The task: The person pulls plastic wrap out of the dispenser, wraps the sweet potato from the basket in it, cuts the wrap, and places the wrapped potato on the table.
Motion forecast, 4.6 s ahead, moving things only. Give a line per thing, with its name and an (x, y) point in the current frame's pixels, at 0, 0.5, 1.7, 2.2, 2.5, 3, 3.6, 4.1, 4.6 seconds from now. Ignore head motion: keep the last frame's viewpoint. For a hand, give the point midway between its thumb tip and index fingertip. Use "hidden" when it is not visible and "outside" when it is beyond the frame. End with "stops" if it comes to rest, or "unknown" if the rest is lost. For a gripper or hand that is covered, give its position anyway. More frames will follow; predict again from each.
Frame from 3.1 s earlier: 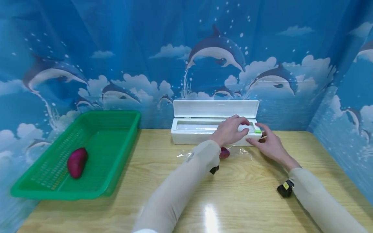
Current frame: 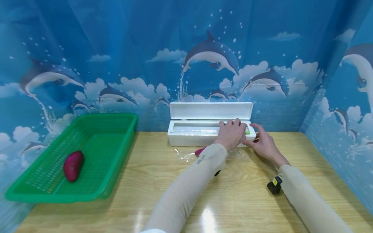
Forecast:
green sliding cutter: (248, 132) (246, 132) (238, 132) (240, 133) hidden hidden hidden hidden hidden
left hand: (245, 132) (244, 132) (238, 131) (241, 132) (241, 132) (240, 132) (237, 131) (230, 131) (218, 132)

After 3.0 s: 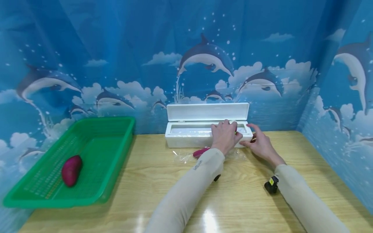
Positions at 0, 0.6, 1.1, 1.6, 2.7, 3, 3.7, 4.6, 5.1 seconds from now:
left hand: (237, 132) (234, 131) (227, 132) (215, 133) (210, 134) (204, 134) (190, 134) (176, 134) (175, 133)

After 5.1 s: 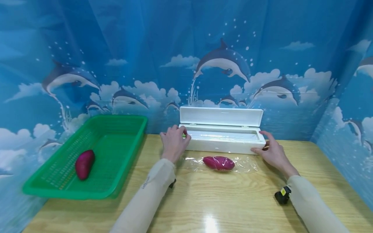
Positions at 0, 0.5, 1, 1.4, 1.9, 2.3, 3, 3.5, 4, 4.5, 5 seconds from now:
clear plastic wrap sheet: (222, 161) (222, 161) (222, 161) (222, 161) (222, 161) (222, 161) (228, 167) (227, 165) (222, 168) stops
left hand: (186, 135) (182, 135) (193, 139) (193, 142) (191, 147) (192, 152) (223, 168) (219, 165) (218, 164) (216, 170) (214, 167)
right hand: (256, 139) (255, 139) (256, 140) (256, 142) (260, 141) (261, 148) (261, 155) (263, 158) (233, 172) (232, 172) (237, 166)

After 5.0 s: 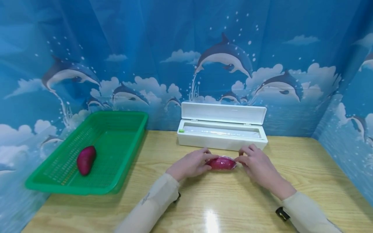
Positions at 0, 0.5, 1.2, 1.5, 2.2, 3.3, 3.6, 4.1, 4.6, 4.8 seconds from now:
purple sweet potato: (221, 163) (220, 162) (221, 162) (220, 167) (218, 164) (217, 164) (218, 164) (238, 165) (280, 158) (291, 153)
clear plastic wrap sheet: (221, 163) (220, 162) (220, 162) (219, 166) (218, 164) (217, 164) (218, 164) (238, 165) (280, 158) (291, 153)
left hand: (215, 163) (214, 160) (199, 163) (199, 162) (212, 162) (210, 160) (210, 160) (201, 137) (199, 135) (198, 135)
right hand: (238, 163) (226, 161) (224, 164) (222, 167) (220, 163) (223, 164) (224, 167) (243, 167) (283, 162) (294, 158)

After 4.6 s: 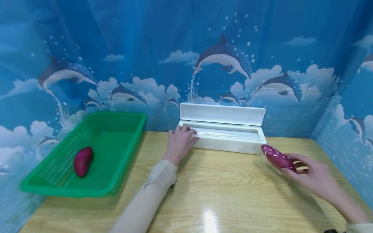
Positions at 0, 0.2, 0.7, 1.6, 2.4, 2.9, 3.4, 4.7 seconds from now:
purple sweet potato: (279, 159) (289, 154) (298, 152) stops
clear plastic wrap sheet: (279, 159) (289, 154) (298, 151) stops
clear plastic wrap length attached to its roll: (221, 134) (221, 134) (221, 134) (221, 134) (219, 131) (219, 131) (218, 130) (219, 126)
left hand: (197, 136) (197, 136) (197, 136) (199, 134) (199, 128) (188, 125) (184, 123) (183, 114)
right hand: (281, 163) (293, 159) (301, 155) (303, 150) (244, 130) (247, 130) (249, 128) (254, 118)

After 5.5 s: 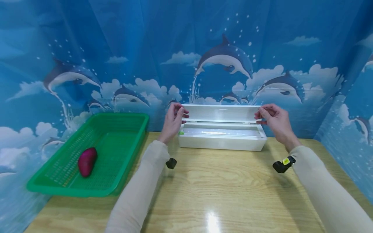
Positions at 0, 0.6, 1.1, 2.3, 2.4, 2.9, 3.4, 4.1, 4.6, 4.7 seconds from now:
clear plastic wrap length attached to its roll: (222, 122) (222, 119) (222, 117) (223, 110) (223, 109) (224, 107) (224, 107) (226, 112) (228, 121) (228, 124)
left hand: (183, 107) (182, 102) (181, 98) (179, 86) (179, 85) (178, 82) (178, 80) (178, 89) (177, 108) (177, 112)
right hand: (260, 108) (262, 102) (265, 97) (270, 85) (271, 84) (273, 79) (276, 77) (282, 84) (286, 103) (287, 108)

